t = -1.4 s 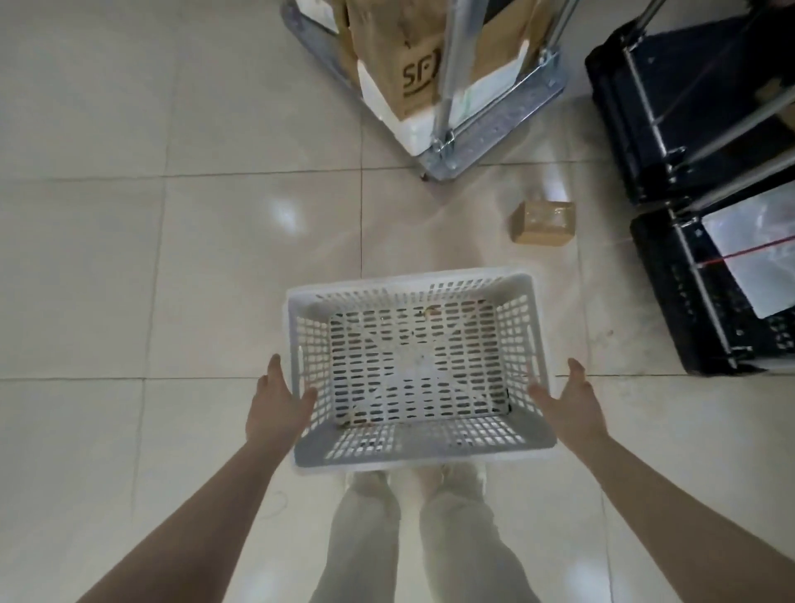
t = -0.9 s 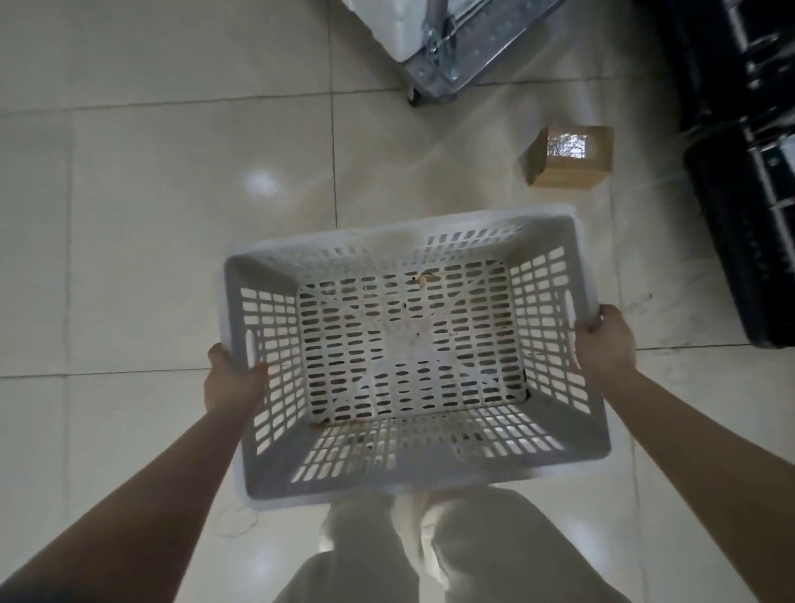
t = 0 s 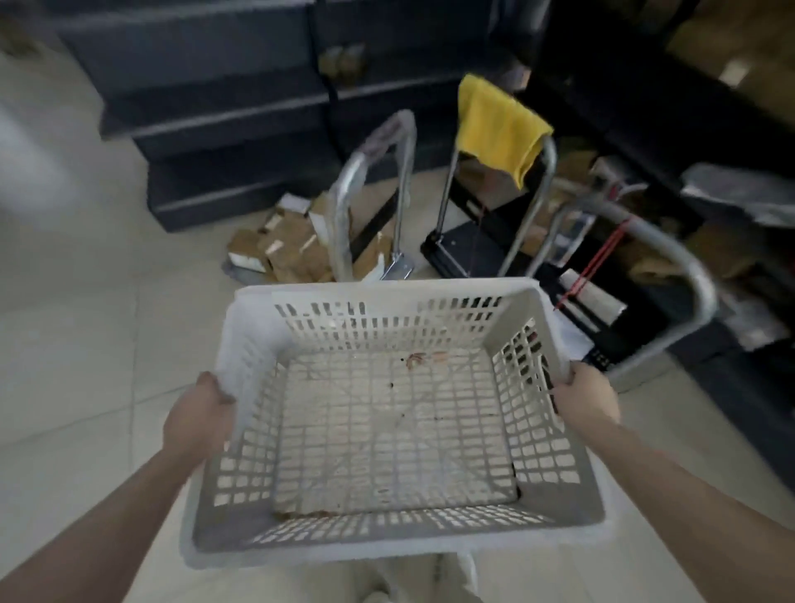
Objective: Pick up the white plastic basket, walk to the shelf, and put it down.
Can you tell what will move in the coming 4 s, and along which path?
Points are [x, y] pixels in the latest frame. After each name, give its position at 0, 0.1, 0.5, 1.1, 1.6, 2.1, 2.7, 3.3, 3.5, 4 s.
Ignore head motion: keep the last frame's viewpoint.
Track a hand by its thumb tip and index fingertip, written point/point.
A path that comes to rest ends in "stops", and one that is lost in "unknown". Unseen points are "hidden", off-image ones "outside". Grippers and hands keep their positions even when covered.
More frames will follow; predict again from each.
white plastic basket: [395, 420] [409, 389] [670, 207] hidden hidden hidden hidden hidden hidden hidden
left hand: [230, 403]/[221, 400] [226, 348]/[215, 341] outside outside unknown
right hand: [564, 384]/[561, 387] [613, 352]/[610, 355] outside unknown

